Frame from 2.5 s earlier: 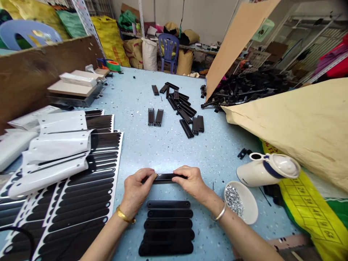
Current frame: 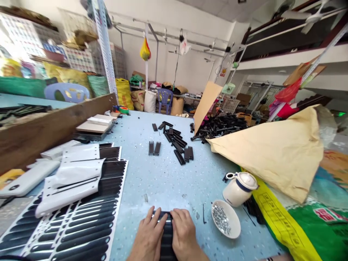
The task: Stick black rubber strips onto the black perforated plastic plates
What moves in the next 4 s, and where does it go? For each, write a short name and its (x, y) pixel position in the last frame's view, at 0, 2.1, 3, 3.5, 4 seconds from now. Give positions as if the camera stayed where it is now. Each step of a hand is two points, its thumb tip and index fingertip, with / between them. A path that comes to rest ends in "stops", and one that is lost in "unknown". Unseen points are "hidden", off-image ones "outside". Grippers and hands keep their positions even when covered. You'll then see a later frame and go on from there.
bunch of black plastic plates: (178, 144) (178, 144) (178, 144) (177, 147) (179, 152)

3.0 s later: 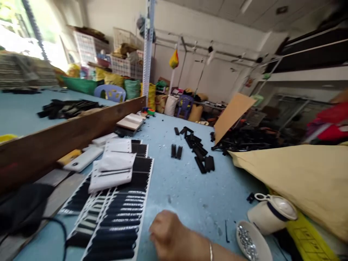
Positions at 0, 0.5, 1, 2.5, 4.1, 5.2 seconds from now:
bunch of black plastic plates: (199, 152) (197, 153) (197, 158) (194, 184) (186, 171) (195, 182)
small stack of black plates: (177, 152) (175, 146) (172, 145) (176, 187) (172, 181) (168, 189)
right hand: (164, 221)/(166, 222) (191, 141)/(195, 141) (191, 146)/(193, 145) (190, 173)/(190, 170) (197, 182)/(192, 177) (190, 200)/(194, 198)

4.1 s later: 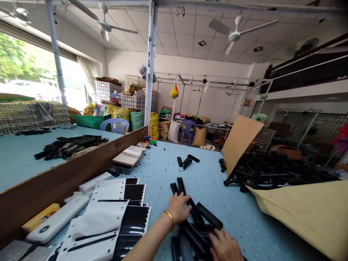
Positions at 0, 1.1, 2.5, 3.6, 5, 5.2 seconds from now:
bunch of black plastic plates: (197, 233) outside stops
small stack of black plates: (178, 249) outside outside hidden hidden hidden
left hand: (190, 207)/(188, 199) outside/(186, 249) outside outside outside outside
right hand: (216, 247)/(208, 235) outside outside outside outside outside

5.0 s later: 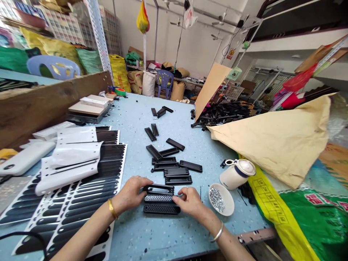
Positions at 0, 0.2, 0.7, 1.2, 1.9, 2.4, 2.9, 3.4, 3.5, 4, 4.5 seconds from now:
black perforated plate: (162, 209) (162, 209) (162, 209) (162, 209) (162, 209) (162, 209) (162, 209) (162, 209) (162, 209) (163, 225) (163, 222)
black perforated plate: (160, 199) (160, 199) (162, 200) (161, 206) (161, 206) (161, 206) (161, 206) (161, 206) (161, 206) (164, 217) (163, 215)
black perforated plate: (159, 189) (159, 189) (162, 189) (161, 189) (162, 201) (162, 201) (162, 201) (162, 201) (162, 201) (165, 209) (163, 207)
black perforated plate: (178, 181) (178, 181) (178, 181) (178, 181) (179, 180) (163, 189) (162, 195) (162, 196) (162, 196) (165, 201) (163, 200)
black perforated plate: hidden hidden hidden hidden (176, 172) (176, 172) (177, 173) (165, 183) (163, 190) (167, 194) (164, 195)
left hand: (145, 192)/(155, 186) (143, 192)/(153, 188) (151, 185)/(148, 192) (149, 187)/(153, 188) (161, 181)/(163, 178) (146, 188)/(149, 190) (148, 188)/(151, 192) (154, 177)/(158, 171) (154, 180)/(158, 177) (152, 198)/(155, 190) (148, 187)/(150, 178)
right hand: (174, 198)/(177, 198) (173, 196)/(176, 202) (177, 200)/(174, 191) (180, 185)/(176, 183) (191, 175)/(191, 172) (180, 193)/(177, 189) (188, 178)/(183, 173) (177, 183)/(173, 183) (175, 185)/(172, 187) (183, 187)/(173, 190) (195, 184)/(191, 183)

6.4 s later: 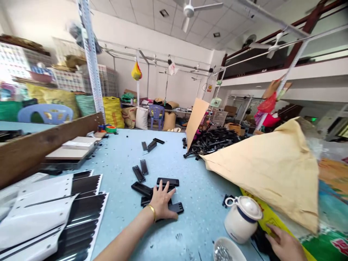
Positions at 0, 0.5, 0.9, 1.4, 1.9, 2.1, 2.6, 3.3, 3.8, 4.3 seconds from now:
black perforated plate: (174, 209) (162, 211) stops
bunch of black plastic plates: (152, 196) (151, 199) (149, 202) stops
left hand: (177, 220)/(176, 190) (146, 186)/(147, 182) outside/(133, 256) outside outside/(136, 260) outside outside outside/(134, 256) outside outside

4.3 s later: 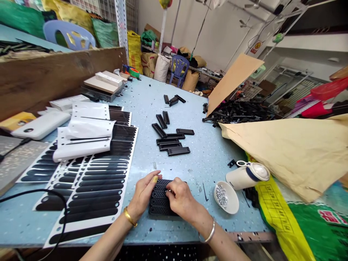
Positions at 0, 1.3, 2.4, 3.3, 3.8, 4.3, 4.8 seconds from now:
left hand: (157, 176)/(162, 173) (164, 177)/(167, 180) (147, 189)/(163, 181) (147, 188)/(164, 181) (140, 191)/(159, 182) (144, 189)/(159, 181) (148, 194)/(165, 187)
right hand: (169, 193)/(165, 191) (230, 192)/(229, 194) (185, 192)/(175, 183) (195, 195)/(184, 185) (196, 198)/(184, 187) (192, 192)/(185, 191) (184, 197)/(172, 189)

